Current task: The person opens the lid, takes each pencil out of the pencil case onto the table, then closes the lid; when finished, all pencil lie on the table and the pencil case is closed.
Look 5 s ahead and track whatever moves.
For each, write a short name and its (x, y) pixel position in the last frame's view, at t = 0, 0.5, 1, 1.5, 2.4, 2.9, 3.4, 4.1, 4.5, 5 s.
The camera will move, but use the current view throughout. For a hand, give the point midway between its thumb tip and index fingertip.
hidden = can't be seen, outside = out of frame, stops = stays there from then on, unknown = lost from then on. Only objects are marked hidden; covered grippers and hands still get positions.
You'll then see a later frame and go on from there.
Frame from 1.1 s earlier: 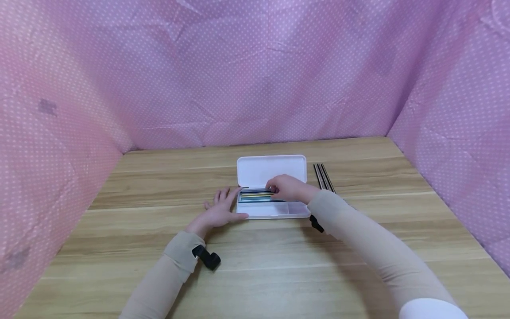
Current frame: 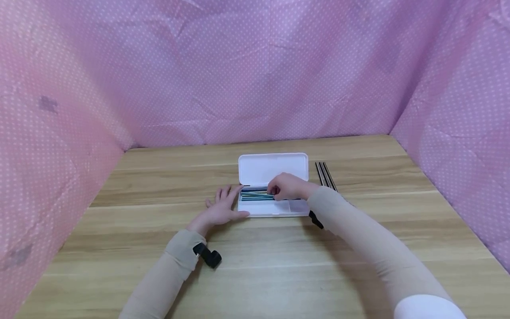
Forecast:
light blue pencil: (273, 189) (274, 191) (282, 171) (303, 172) (341, 180) (345, 187) (342, 187) stops
right hand: (270, 198) (271, 194) (279, 169) (299, 169) (340, 173) (342, 180) (339, 184) (339, 186) (339, 182) (308, 168)

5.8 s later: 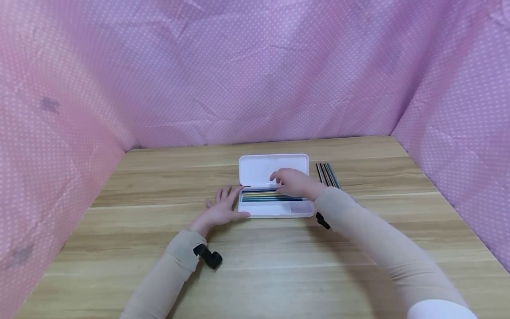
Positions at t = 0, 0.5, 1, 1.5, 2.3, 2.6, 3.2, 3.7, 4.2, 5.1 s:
teal blue pencil: (275, 199) (275, 199) (275, 199) (275, 199) (275, 199) (275, 199) (275, 198) (275, 198) (275, 198) (280, 189)
right hand: (271, 188) (270, 196) (270, 197) (271, 198) (271, 201) (267, 199) (268, 203) (268, 202) (267, 202) (272, 183)

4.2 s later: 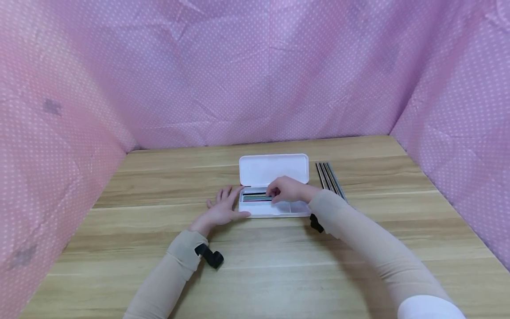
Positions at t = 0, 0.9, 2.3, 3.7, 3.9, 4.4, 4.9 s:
teal blue pencil: (275, 198) (280, 189) (342, 177) (347, 188) stops
right hand: (267, 202) (272, 183) (337, 170) (343, 183) stops

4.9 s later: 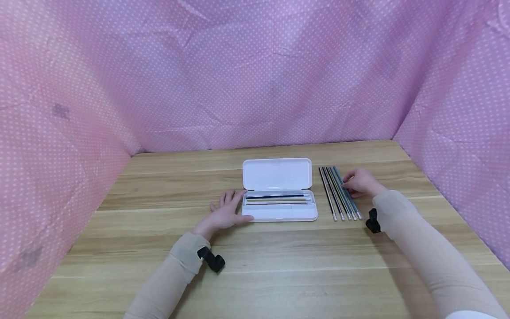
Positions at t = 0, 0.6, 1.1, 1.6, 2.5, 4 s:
right hand: (344, 186) (344, 183) (321, 179) (288, 187) (274, 205) (273, 206)

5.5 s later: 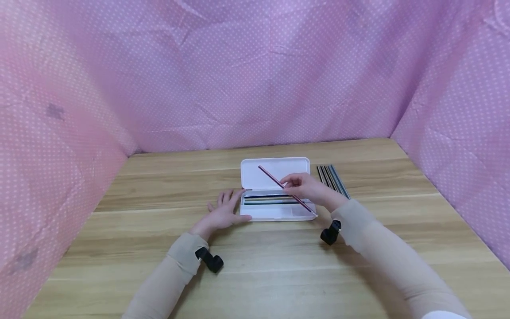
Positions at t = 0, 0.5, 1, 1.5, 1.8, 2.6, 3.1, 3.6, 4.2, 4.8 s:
red pencil: (288, 191) (315, 188) (343, 178) (357, 177) (356, 183) (351, 188) stops
right hand: (280, 188) (308, 184) (338, 173) (354, 172) (353, 179) (346, 184) (344, 185) (331, 172) (279, 186) (270, 199)

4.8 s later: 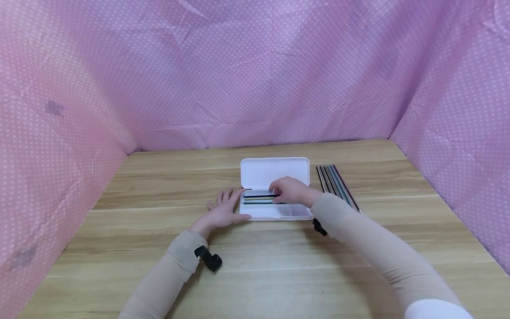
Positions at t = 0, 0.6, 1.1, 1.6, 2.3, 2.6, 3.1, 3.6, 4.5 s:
yellow pencil: (274, 199) (274, 199) (276, 197) (275, 197) (283, 180) (285, 174) (301, 175) (330, 172) (357, 184)
right hand: (270, 199) (274, 200) (275, 201) (275, 202) (274, 177) (280, 172) (298, 174) (326, 168) (354, 181)

